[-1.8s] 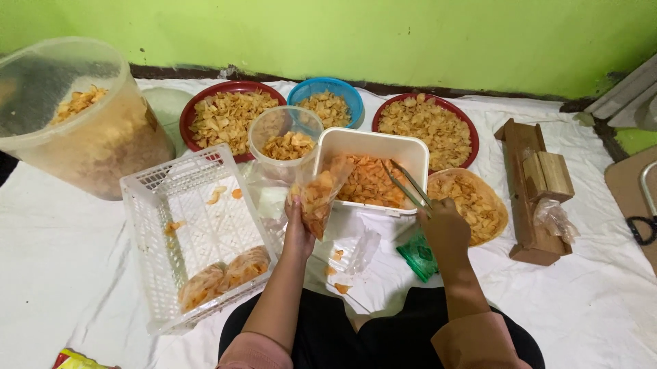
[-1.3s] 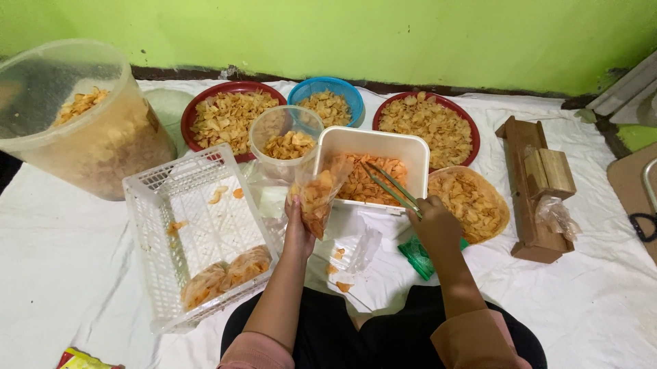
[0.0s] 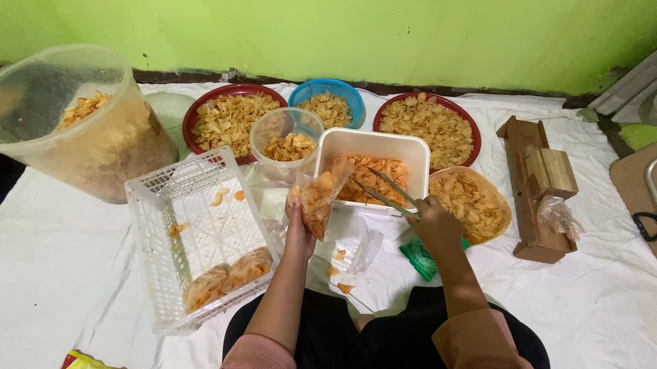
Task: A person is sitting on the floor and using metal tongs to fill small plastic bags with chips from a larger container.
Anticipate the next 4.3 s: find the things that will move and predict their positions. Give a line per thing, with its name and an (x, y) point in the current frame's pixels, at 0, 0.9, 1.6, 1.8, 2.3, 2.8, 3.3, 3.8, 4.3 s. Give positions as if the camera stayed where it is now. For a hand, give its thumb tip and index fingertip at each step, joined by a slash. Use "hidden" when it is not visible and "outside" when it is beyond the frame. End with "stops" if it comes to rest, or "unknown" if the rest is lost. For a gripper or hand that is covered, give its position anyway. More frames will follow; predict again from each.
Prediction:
metal tongs: (390, 194) (419, 199) (413, 190) (416, 191) (403, 198) (399, 193) (379, 188) (378, 189) (422, 183)
right hand: (405, 217)/(416, 204) (435, 221)/(442, 203) (428, 212)/(437, 200) (430, 214)/(442, 201) (416, 215)/(425, 209) (419, 215)/(426, 203) (395, 211)/(401, 198) (391, 210)/(396, 199) (447, 211)/(451, 203)

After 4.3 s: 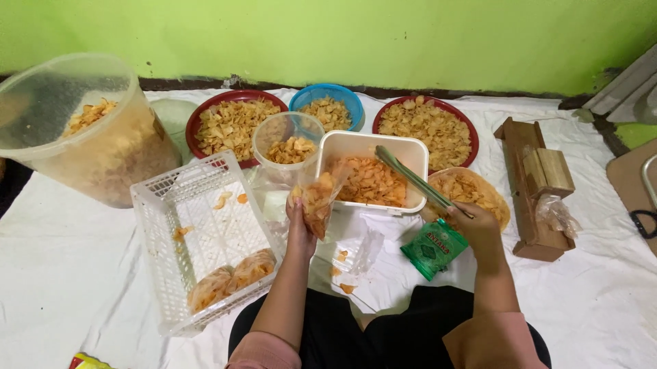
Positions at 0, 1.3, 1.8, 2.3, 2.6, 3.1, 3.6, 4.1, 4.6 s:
metal tongs: (421, 182) (424, 183) (391, 188) (402, 178) (412, 182) (408, 192) (400, 195) (398, 194) (410, 183)
right hand: (445, 209)/(449, 201) (452, 216)/(458, 211) (408, 209)/(415, 201) (426, 203)/(431, 200) (432, 206)/(437, 204) (422, 214)/(437, 213) (412, 214)/(428, 217) (407, 216)/(421, 215) (429, 213)/(438, 211)

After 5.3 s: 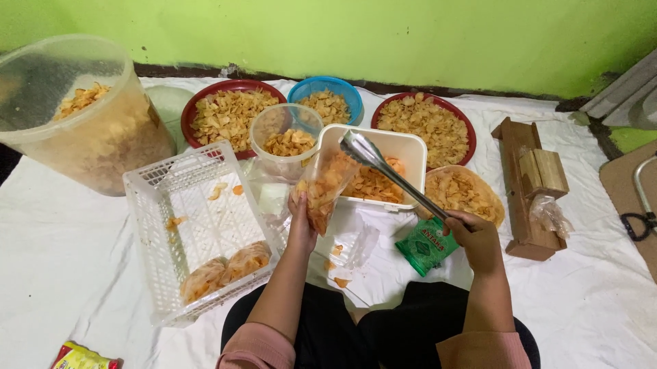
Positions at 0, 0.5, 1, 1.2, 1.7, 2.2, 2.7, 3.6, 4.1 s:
metal tongs: (398, 179) (408, 188) (407, 184) (400, 178) (385, 190) (412, 185) (416, 186) (398, 187) (412, 179)
right hand: (445, 218)/(443, 210) (421, 213)/(433, 214) (417, 208)/(433, 203) (409, 205)/(424, 201) (401, 210)/(411, 206) (426, 209)/(438, 203) (426, 211)/(440, 203) (408, 212)/(417, 207) (438, 208)/(443, 204)

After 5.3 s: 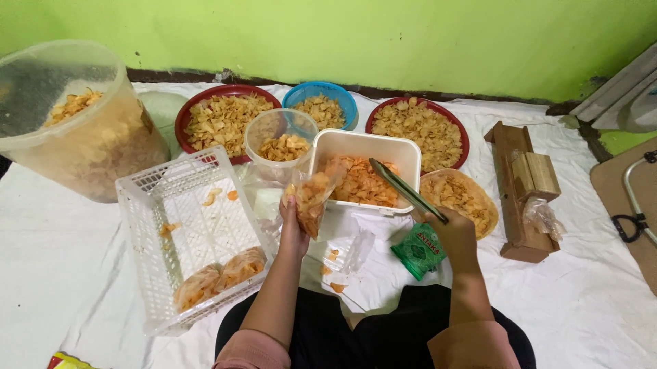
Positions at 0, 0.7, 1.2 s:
metal tongs: (409, 192) (388, 193) (385, 191)
right hand: (424, 211)/(432, 208) (398, 216)/(410, 209) (395, 214)/(406, 211)

